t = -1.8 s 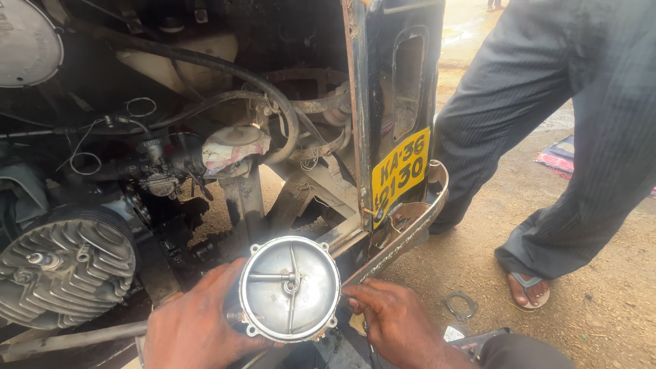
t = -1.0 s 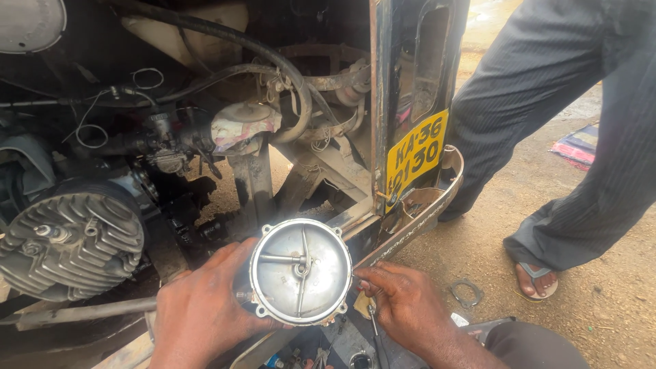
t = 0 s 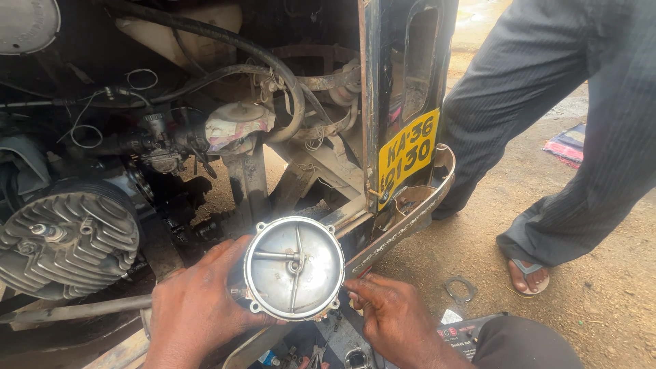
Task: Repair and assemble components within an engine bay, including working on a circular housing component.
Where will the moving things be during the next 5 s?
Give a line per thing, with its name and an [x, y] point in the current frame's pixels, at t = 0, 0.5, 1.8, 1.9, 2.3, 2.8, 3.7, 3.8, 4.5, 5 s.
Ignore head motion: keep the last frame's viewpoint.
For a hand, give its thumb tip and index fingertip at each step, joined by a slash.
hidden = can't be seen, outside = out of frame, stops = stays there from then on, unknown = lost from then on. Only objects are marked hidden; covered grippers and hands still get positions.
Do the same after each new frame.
left hand: [293, 324]/[256, 233] [293, 323]/[254, 232] [284, 339]/[248, 238] [285, 341]/[249, 239] [283, 341]/[248, 241] [281, 339]/[245, 238] [277, 341]/[244, 239] [277, 342]/[244, 240] [278, 340]/[245, 241] [280, 335]/[244, 238]
right hand: [360, 297]/[343, 282] [358, 312]/[349, 300] [337, 305]/[360, 323] [339, 304]/[355, 322] [366, 302]/[373, 321] [366, 332]/[344, 310] [360, 325]/[336, 302] [360, 329]/[332, 302] [347, 322]/[336, 298] [344, 329]/[336, 306]

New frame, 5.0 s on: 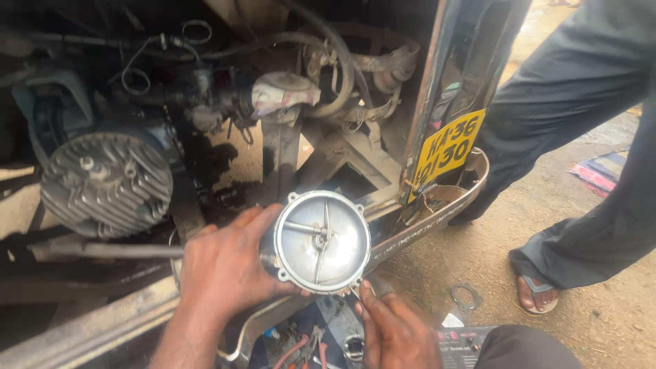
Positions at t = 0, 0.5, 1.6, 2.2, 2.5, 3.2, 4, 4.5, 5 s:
green-handled screwdriver: [365, 306] [360, 303] [362, 332] [361, 324] [361, 318] [361, 305] [369, 323] [393, 304] [420, 282]
left hand: [307, 301]/[282, 202] [315, 304]/[280, 202] [311, 305]/[283, 200] [311, 304]/[283, 204] [282, 298]/[265, 197] [305, 305]/[277, 202] [301, 306]/[277, 200] [302, 304]/[277, 198] [298, 308]/[270, 202]
right hand: [365, 308]/[360, 285] [362, 310]/[361, 299] [351, 290]/[345, 314] [357, 285]/[346, 307] [356, 299]/[352, 296] [360, 311]/[359, 295] [357, 284]/[346, 304] [355, 349]/[357, 354] [382, 351]/[364, 347]

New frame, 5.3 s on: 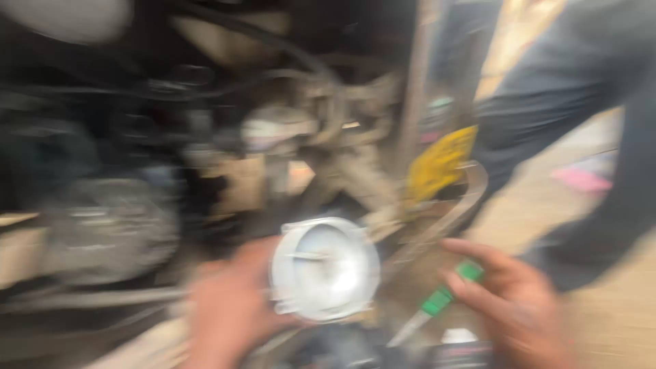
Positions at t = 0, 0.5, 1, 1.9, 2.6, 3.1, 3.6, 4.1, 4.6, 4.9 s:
green-handled screwdriver: [435, 304] [403, 294] [389, 304] [398, 300] [395, 305] [391, 304] [375, 307] [383, 300] [386, 307] [385, 311]
left hand: [314, 329]/[290, 234] [310, 330]/[283, 227] [302, 340]/[279, 230] stops
right hand: [440, 302]/[434, 258] [411, 288]/[424, 255] [395, 292]/[413, 275] [399, 293]/[419, 277] [403, 295]/[425, 279] [403, 294]/[420, 278] [386, 292]/[396, 279] [387, 292]/[405, 271] [389, 300]/[409, 285] [388, 304]/[411, 290]

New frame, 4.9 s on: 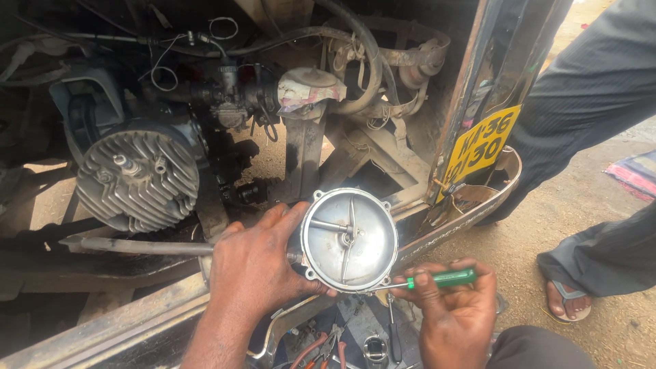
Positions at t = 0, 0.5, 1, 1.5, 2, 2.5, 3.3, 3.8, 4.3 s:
green-handled screwdriver: [417, 282] [424, 278] [423, 281] [430, 280] [424, 283] [424, 282] [418, 280] [426, 280] [424, 279]
right hand: [420, 275]/[445, 261] [428, 272]/[451, 261] [428, 273]/[453, 259] [427, 277]/[451, 265] [436, 273]/[458, 263] [434, 271]/[458, 261] [423, 273]/[447, 259] stops

